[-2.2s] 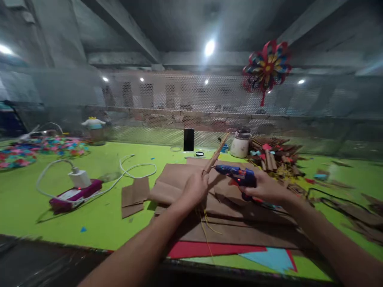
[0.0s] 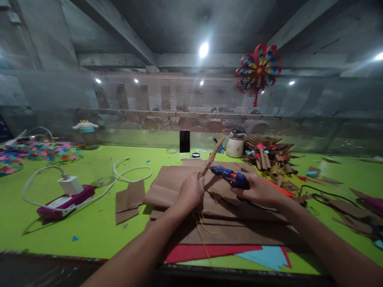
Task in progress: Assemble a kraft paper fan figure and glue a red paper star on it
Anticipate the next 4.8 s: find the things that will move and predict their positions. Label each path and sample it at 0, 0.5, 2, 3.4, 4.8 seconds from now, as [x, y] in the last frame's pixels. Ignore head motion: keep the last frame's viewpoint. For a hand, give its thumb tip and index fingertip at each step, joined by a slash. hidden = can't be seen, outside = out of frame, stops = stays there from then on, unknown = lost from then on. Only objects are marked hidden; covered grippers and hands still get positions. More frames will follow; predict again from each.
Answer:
folded kraft paper fan with yellow string: [207, 166] [206, 162] [213, 157] [212, 157] [209, 157]
blue hot glue gun: [233, 178] [232, 178] [226, 190] stops
small pleated kraft paper piece: hidden hidden [231, 172] [223, 165] [222, 163]
left hand: [203, 178]/[203, 178] [202, 177]/[203, 178] [219, 176]/[217, 176] [218, 177]/[214, 178] [219, 179]/[214, 182]
right hand: [235, 190]/[237, 189] [235, 188]/[236, 189] [228, 157]/[225, 161] [216, 172]/[219, 175] [216, 173]/[217, 172]

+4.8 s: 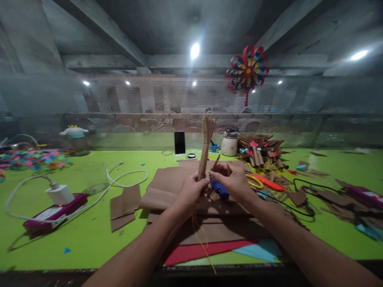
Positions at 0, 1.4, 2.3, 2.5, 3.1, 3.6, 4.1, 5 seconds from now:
small pleated kraft paper piece: [216, 163] [226, 169] [219, 166] [219, 165] [219, 167] [217, 166] [216, 167] [222, 161]
left hand: [214, 178]/[209, 182] [219, 179]/[220, 181] [214, 177]/[216, 179] [215, 176]/[218, 179] [214, 177]/[218, 179] [214, 177]/[214, 180] [214, 176]/[213, 179] [212, 180]/[210, 180]
right hand: [211, 173]/[212, 172] [237, 152]/[228, 163] [223, 161]/[223, 166] [224, 160]/[223, 166] [223, 160]/[226, 167] [222, 159]/[225, 170] [222, 161]/[222, 168] [219, 165]/[221, 171]

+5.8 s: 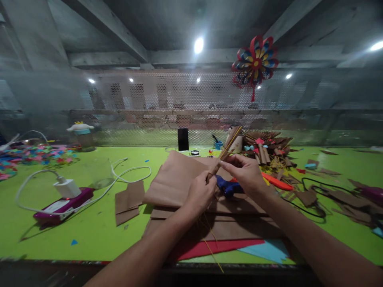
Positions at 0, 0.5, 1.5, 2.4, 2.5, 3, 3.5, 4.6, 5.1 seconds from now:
folded kraft paper fan with yellow string: [219, 162] [219, 163] [222, 163] [221, 163] [221, 163] [221, 163] [210, 153] [211, 157] [205, 154]
small pleated kraft paper piece: [227, 157] [226, 157] [226, 160] [226, 160] [226, 160] [226, 159] [205, 149] [207, 150] [200, 147]
small pleated kraft paper piece: hidden hidden hidden hidden hidden hidden [216, 193] [224, 170] [226, 197]
left hand: [214, 178]/[215, 183] [214, 179]/[215, 184] [216, 174]/[212, 185] [216, 173]/[214, 185] [216, 173]/[213, 184] [216, 173]/[214, 185] [217, 173]/[213, 178] [226, 181]/[223, 178] [217, 172]/[215, 172]
right hand: [222, 164]/[224, 166] [222, 163]/[225, 167] [221, 165]/[223, 169] [221, 165]/[226, 171] [221, 165]/[226, 171] [220, 165]/[225, 170] [227, 160]/[228, 161] [229, 155]/[220, 161] [230, 156]/[227, 156]

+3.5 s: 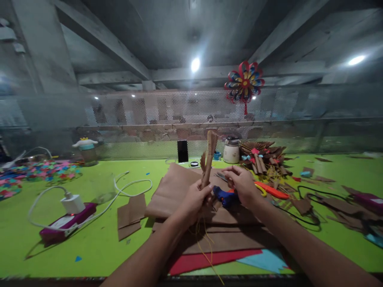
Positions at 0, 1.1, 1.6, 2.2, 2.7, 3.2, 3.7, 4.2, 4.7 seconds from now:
folded kraft paper fan with yellow string: [208, 166] [208, 169] [203, 166] [200, 167] [197, 168] [202, 169] stops
blue hot glue gun: [225, 196] [225, 196] [225, 196] [223, 197] [236, 169] [232, 171] [229, 173] stops
small pleated kraft paper piece: [214, 204] [222, 181] [224, 207] stops
left hand: [215, 185]/[211, 189] [223, 192]/[221, 189] [215, 183]/[213, 183] [207, 181]/[202, 188] [205, 179]/[204, 185] [206, 180]/[210, 188] stops
right hand: [224, 172]/[225, 172] [225, 167]/[218, 173] [226, 167]/[224, 167] [237, 202]/[231, 201] [240, 180]/[233, 176] unknown

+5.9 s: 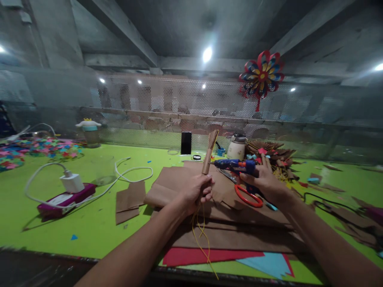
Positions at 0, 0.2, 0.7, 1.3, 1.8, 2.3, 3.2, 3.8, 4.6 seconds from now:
blue hot glue gun: [239, 167] [239, 167] [240, 167] [239, 167] [239, 166] [237, 169] [237, 169] [238, 167] [228, 179]
right hand: [240, 177]/[238, 181] [240, 177]/[238, 180] [240, 177]/[240, 181] [240, 177]/[238, 179] [240, 177]/[239, 180] [237, 183]/[238, 182] [237, 182]/[242, 184] [236, 178]/[234, 176] [233, 187]/[229, 176]

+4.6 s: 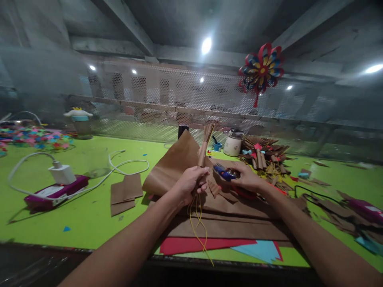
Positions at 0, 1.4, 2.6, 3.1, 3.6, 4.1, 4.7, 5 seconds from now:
folded kraft paper fan with yellow string: [202, 155] [223, 163] [221, 161] [219, 161] stops
blue hot glue gun: [224, 173] [227, 182] stops
small pleated kraft paper piece: [214, 187] [242, 158] [243, 162] [241, 163] [239, 164] stops
left hand: [209, 169]/[207, 174] [223, 178]/[218, 184] [224, 175]/[219, 183] [223, 175]/[219, 183] [219, 173]/[216, 186] [217, 173]/[214, 187] [216, 173]/[210, 181] [216, 175]/[209, 180]
right hand: [229, 181]/[225, 170] [236, 156]/[239, 162] [231, 161]/[235, 165] [229, 162]/[233, 166] [228, 164]/[231, 167] [227, 164]/[227, 164] [222, 170]/[221, 167] [227, 167]/[225, 166]

